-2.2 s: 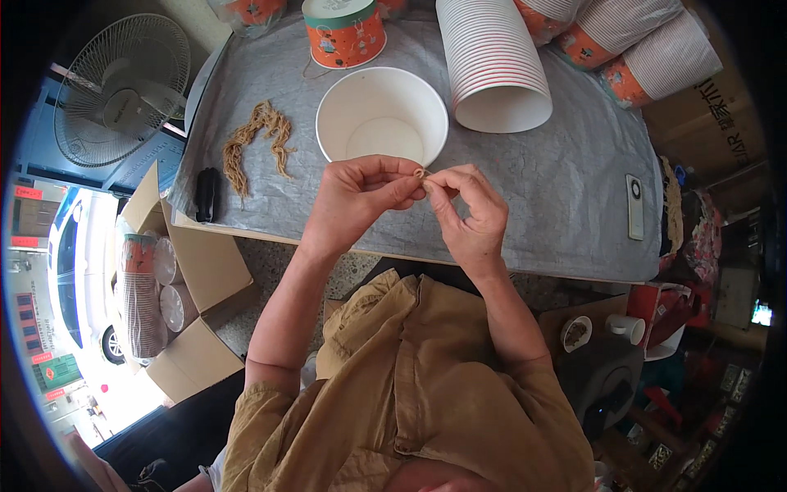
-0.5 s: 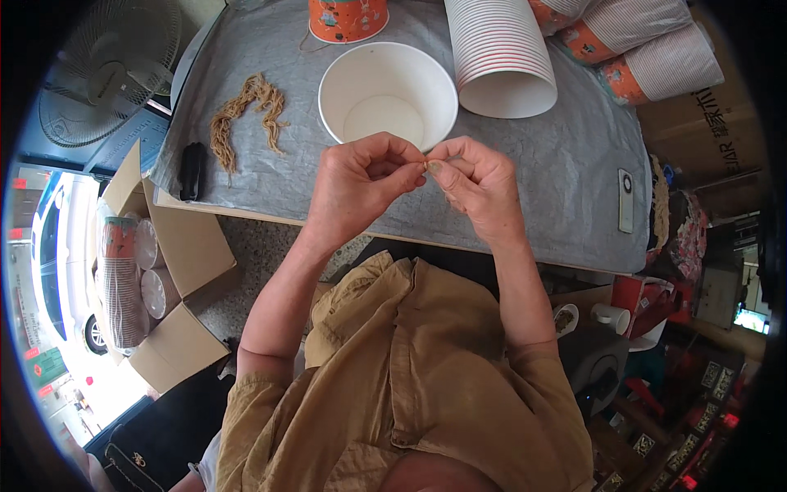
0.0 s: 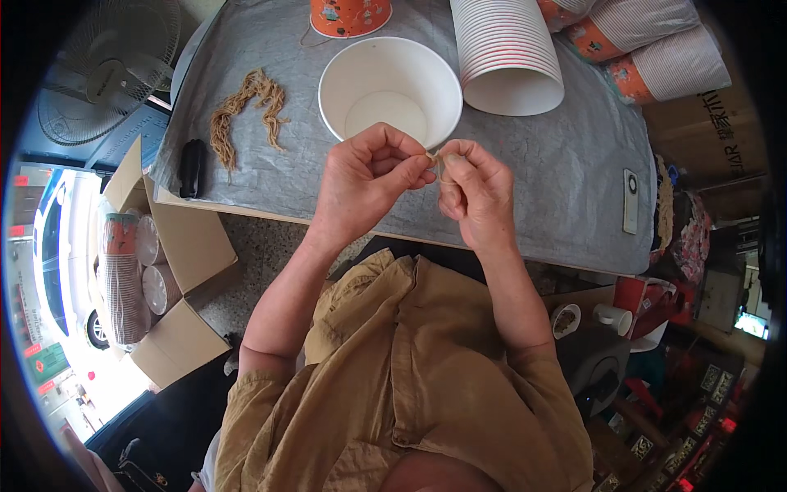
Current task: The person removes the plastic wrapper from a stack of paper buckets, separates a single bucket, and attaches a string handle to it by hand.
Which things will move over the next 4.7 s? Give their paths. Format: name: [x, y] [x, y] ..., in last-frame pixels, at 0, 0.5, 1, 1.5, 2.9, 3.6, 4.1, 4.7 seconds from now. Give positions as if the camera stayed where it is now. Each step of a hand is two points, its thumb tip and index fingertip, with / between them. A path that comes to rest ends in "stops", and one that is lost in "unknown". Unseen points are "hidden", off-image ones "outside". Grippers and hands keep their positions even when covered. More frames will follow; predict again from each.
tan twine handle string: [437, 162] [438, 155] [448, 147] [442, 146] [470, 174] [437, 153] [431, 190] [416, 198]
left hand: [420, 159]/[418, 154] [429, 159]/[427, 152] [428, 153]/[430, 140] [425, 147]/[429, 136] [432, 241]/[438, 234] [341, 217]/[340, 218] [386, 227]/[381, 223] [374, 193]/[389, 208]
right hand: [450, 155]/[440, 153] [448, 152]/[439, 151] [466, 140]/[456, 140] [456, 148]/[454, 151] [489, 174]/[479, 177] [486, 169]/[498, 149] [404, 226]/[407, 217] [415, 205]/[413, 201]

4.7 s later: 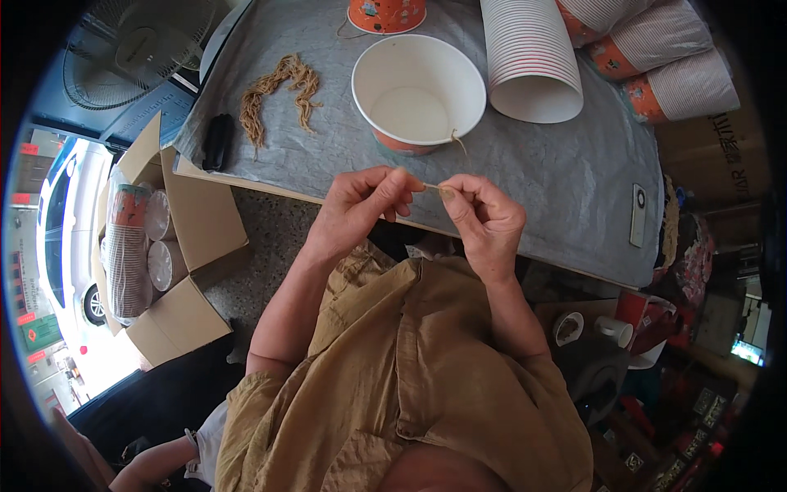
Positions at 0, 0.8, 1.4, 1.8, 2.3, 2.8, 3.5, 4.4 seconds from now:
orange paper bucket with white inside: [418, 92] [418, 92] [418, 92] [424, 80] [425, 102] [442, 144] [429, 146] [432, 145]
tan twine handle string: [445, 186] [457, 184] [522, 198] [547, 166] [493, 177] [508, 144] [501, 136] [507, 135]
left hand: [408, 177]/[418, 194] [419, 188]/[411, 189] [409, 163]/[420, 129] [400, 142]/[393, 127] [386, 161]/[392, 148] [390, 213]/[404, 204] [389, 223]/[394, 202] [396, 222]/[397, 197]
right hand: [444, 193]/[443, 188] [459, 199]/[459, 198] [547, 285]/[560, 272] [565, 343]/[568, 314] [521, 226]/[524, 228] [448, 200]/[456, 204] [424, 198]/[428, 199] [433, 201]/[435, 205]

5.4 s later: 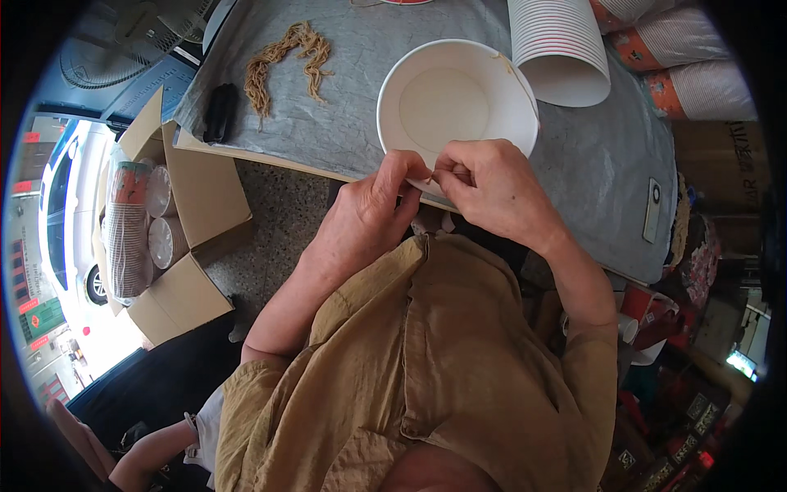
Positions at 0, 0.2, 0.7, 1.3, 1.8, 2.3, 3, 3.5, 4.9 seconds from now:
orange paper bucket with white inside: [456, 111] [457, 111] [459, 111] [431, 75] [428, 67] [404, 55] [400, 59] [405, 55] [424, 56]
tan twine handle string: [531, 98] [531, 99] [532, 97] [459, 131] [476, 109] [455, 127] [456, 99] [446, 109] [468, 136]
left hand: [411, 190]/[415, 166] [411, 188]/[415, 164] [413, 194]/[422, 166] [438, 142]/[433, 88] [451, 124]/[440, 67] [430, 119]/[430, 75] [428, 137]/[446, 128] [435, 120]/[437, 96] [434, 123]/[438, 101]
right hand: [445, 175]/[447, 175] [444, 178]/[444, 177] [446, 179]/[448, 177] [458, 159]/[470, 136] [461, 129]/[480, 115] [462, 149]/[471, 148] [458, 184]/[452, 167] [425, 146]/[434, 127] [482, 149]/[478, 145]

